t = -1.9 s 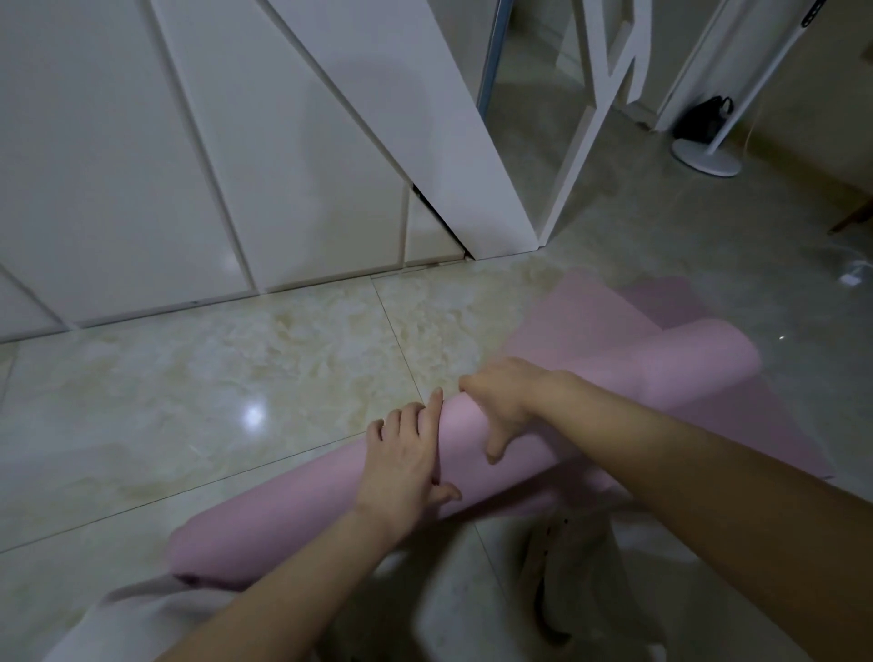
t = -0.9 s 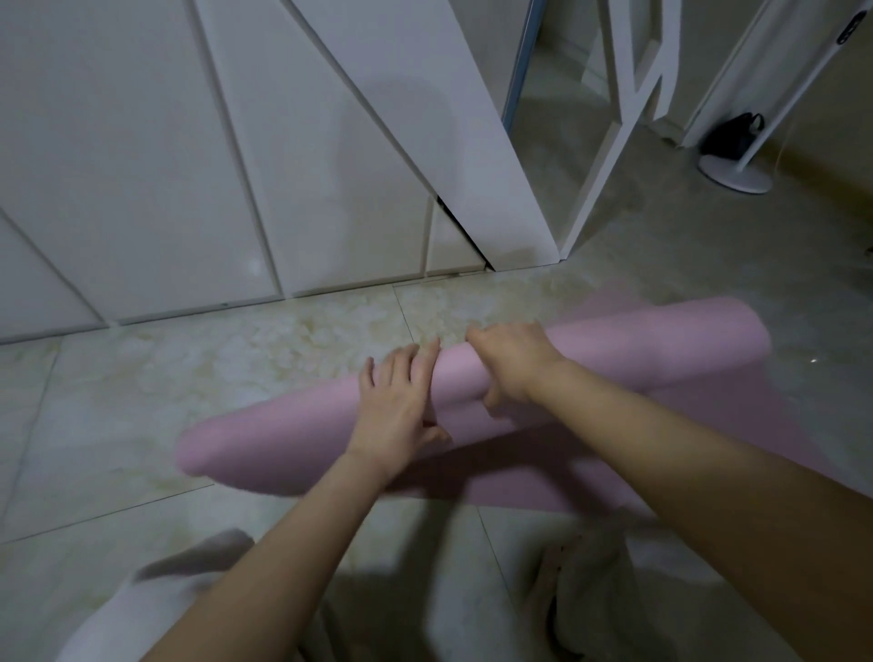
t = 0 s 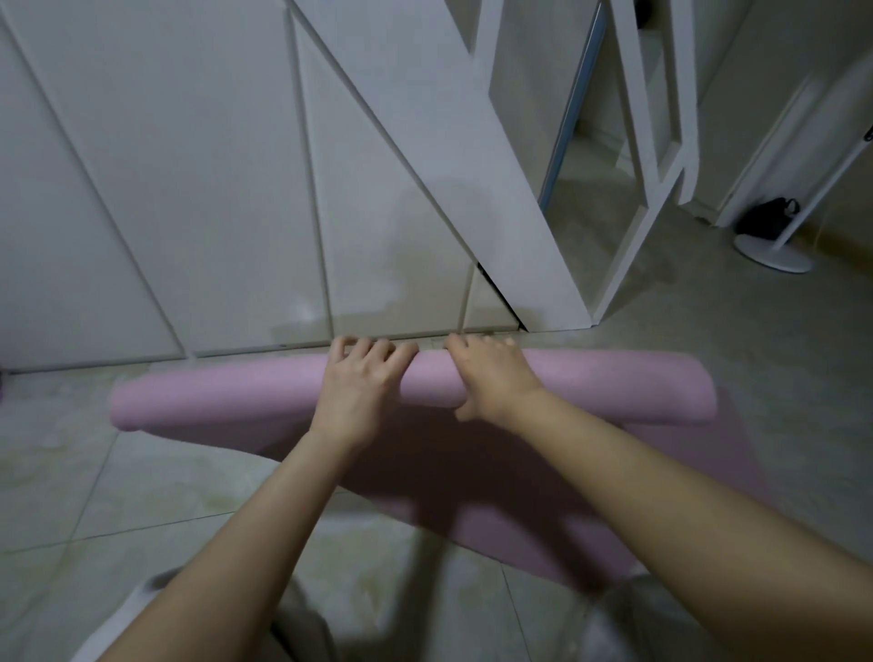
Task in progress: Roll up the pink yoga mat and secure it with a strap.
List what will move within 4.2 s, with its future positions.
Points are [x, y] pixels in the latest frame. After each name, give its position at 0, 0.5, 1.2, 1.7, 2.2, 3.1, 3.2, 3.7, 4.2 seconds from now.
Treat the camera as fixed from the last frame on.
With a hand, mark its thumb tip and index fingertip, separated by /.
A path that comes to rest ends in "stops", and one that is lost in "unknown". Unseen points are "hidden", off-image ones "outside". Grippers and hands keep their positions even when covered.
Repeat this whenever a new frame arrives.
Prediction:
pink yoga mat: [430, 386] [445, 414] [433, 407] [449, 397] [449, 426] [461, 451] [456, 448] [463, 410] [462, 428]
left hand: [392, 397]/[401, 356] [410, 468]/[405, 367] [410, 431]/[411, 365] [417, 451]/[411, 356] [436, 442]/[431, 381] [443, 472]/[445, 402] [443, 466]/[442, 397] [426, 468]/[420, 373] [448, 447]/[445, 385]
right hand: [458, 406]/[452, 345] [456, 423]/[457, 380] [464, 413]/[449, 350] [463, 411]/[455, 352] [478, 436]/[460, 380] [493, 469]/[467, 406] [492, 458]/[463, 399] [476, 421]/[465, 355] [501, 441]/[470, 375]

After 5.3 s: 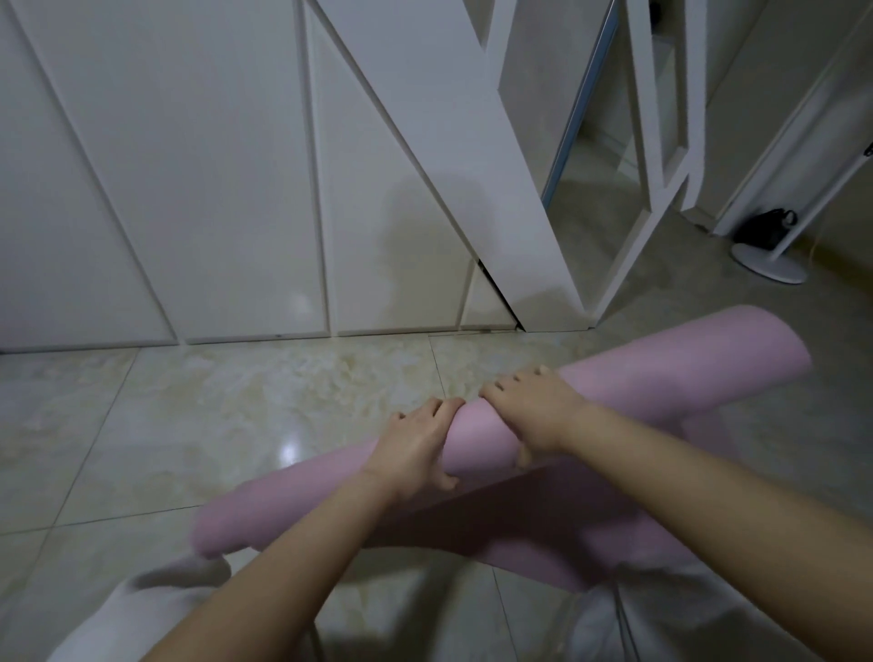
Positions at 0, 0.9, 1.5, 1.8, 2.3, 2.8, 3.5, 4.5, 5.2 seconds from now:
pink yoga mat: [483, 444] [487, 429] [477, 416] [462, 387] [484, 419] [453, 382] [457, 406] [454, 402] [451, 421]
left hand: [471, 472]/[468, 399] [445, 480]/[453, 387] [444, 445]/[445, 362] [413, 433]/[415, 347] [445, 440]/[462, 371] [416, 419]/[416, 336] [427, 429]/[433, 357] [417, 444]/[415, 352] [429, 447]/[431, 359]
right hand: [514, 458]/[487, 394] [501, 446]/[493, 378] [504, 419]/[483, 359] [478, 380]/[463, 321] [506, 445]/[487, 376] [479, 380]/[463, 317] [479, 429]/[463, 361] [469, 419]/[469, 355] [489, 427]/[469, 362]

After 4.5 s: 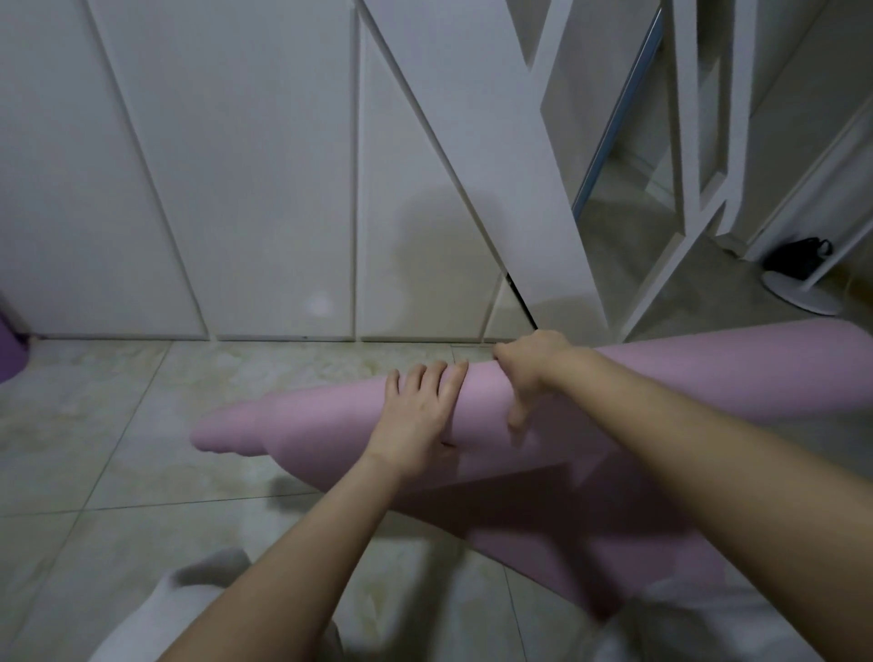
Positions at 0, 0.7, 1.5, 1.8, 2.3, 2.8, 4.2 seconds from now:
pink yoga mat: [491, 416] [487, 435] [504, 446] [498, 454] [499, 421] [510, 437] [513, 431]
left hand: [451, 456]/[454, 363] [464, 460]/[470, 371] [475, 475]/[486, 391] [476, 485]/[480, 395] [468, 486]/[464, 373] [488, 460]/[489, 373] [487, 455]/[493, 364]
right hand: [508, 435]/[508, 370] [525, 443]/[507, 376] [527, 473]/[520, 409] [538, 474]/[505, 389] [521, 412]/[508, 343] [540, 458]/[506, 366] [544, 444]/[524, 371]

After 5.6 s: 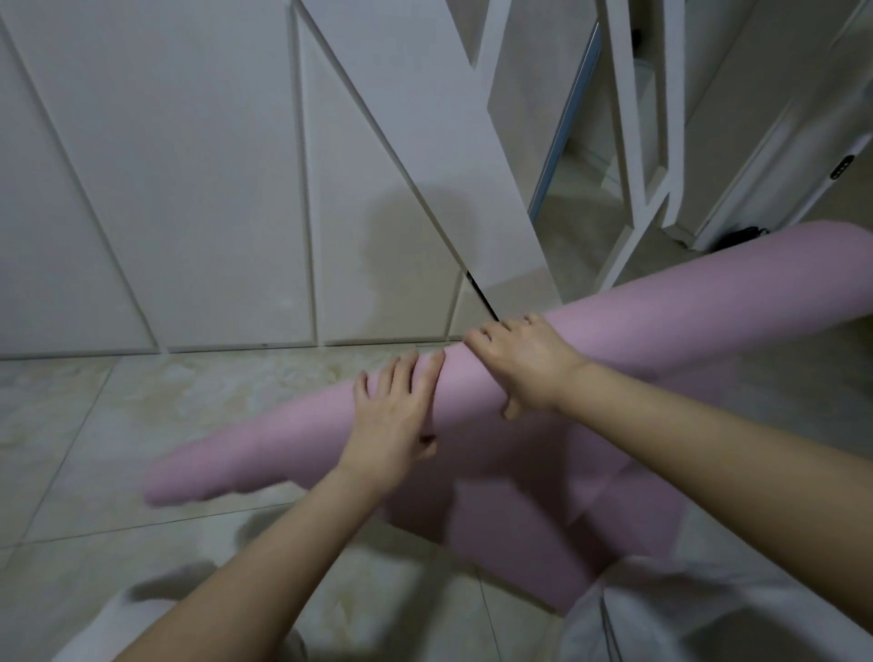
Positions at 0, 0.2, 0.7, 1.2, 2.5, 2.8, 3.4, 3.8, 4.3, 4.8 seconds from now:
pink yoga mat: [477, 403] [473, 388] [505, 441] [498, 444] [508, 440] [509, 438] [517, 449] [479, 421] [434, 407] [402, 349]
left hand: [426, 450]/[431, 351] [423, 455]/[421, 346] [448, 476]/[463, 375] [452, 473]/[455, 375] [471, 474]/[447, 374] [461, 455]/[435, 367] [458, 477]/[452, 385] [445, 467]/[422, 349] [383, 447]/[406, 352] [376, 368]/[375, 314]
right hand: [503, 408]/[475, 336] [482, 386]/[467, 311] [497, 444]/[487, 374] [523, 442]/[489, 367] [539, 432]/[495, 353] [504, 421]/[483, 351] [539, 439]/[474, 344] [485, 421]/[474, 341] [448, 441]/[438, 334] [424, 384]/[458, 296]

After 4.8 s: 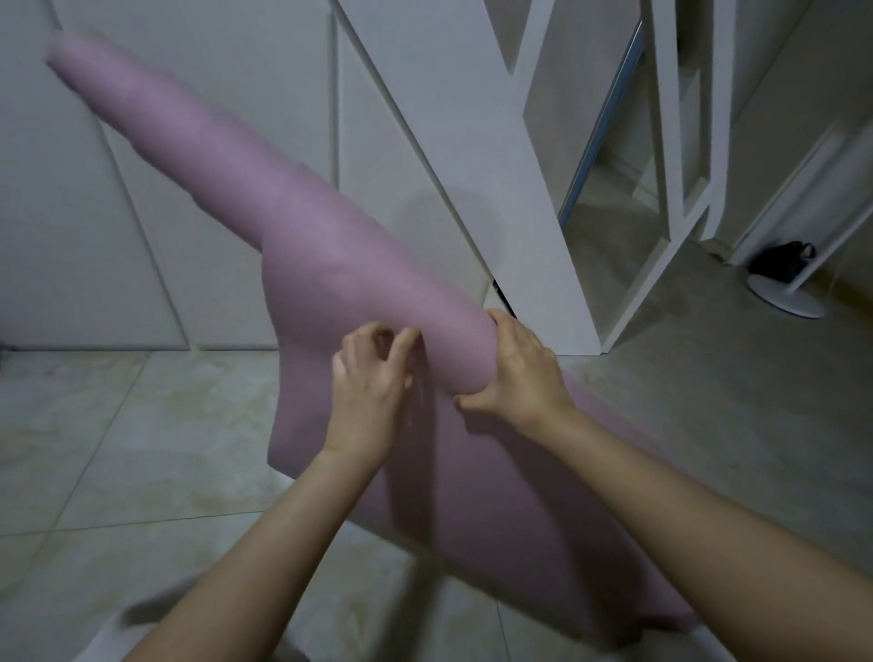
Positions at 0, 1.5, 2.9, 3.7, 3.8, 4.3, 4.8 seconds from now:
pink yoga mat: [430, 362] [460, 236] [491, 271] [481, 258] [473, 257] [508, 277] [477, 269]
left hand: [403, 379]/[405, 325] [507, 311]/[402, 240] [514, 387]/[438, 280] [496, 386]/[435, 277] [492, 378]/[426, 273] [480, 385]/[434, 263] [470, 369]/[437, 275]
right hand: [452, 398]/[489, 309] [443, 251]/[515, 200] [521, 284]/[540, 261] [478, 316]/[509, 235] [481, 315]/[503, 240] [499, 300]/[538, 242] [435, 301]/[533, 246]

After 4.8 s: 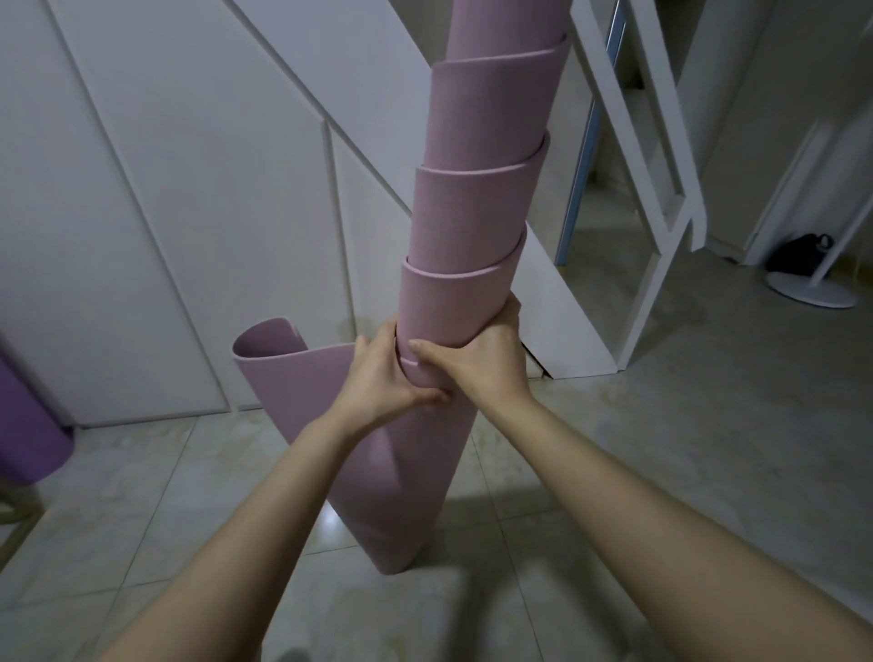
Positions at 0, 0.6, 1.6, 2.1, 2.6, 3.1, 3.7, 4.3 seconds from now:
pink yoga mat: [443, 314] [477, 315] [494, 359] [460, 409] [460, 483] [462, 511] [462, 530] [468, 533]
left hand: [449, 396]/[416, 322] [346, 354]/[346, 357] [484, 305]/[453, 278] [404, 245]/[407, 227] [404, 217]/[431, 250] [410, 358]/[412, 327] [427, 393]/[398, 373] [418, 400]/[407, 364]
right hand: [408, 344]/[487, 290] [473, 305]/[537, 255] [484, 370]/[522, 301] [441, 418]/[473, 347] [440, 418]/[457, 328] [436, 468]/[453, 361] [427, 393]/[460, 377] [499, 409]/[493, 416]

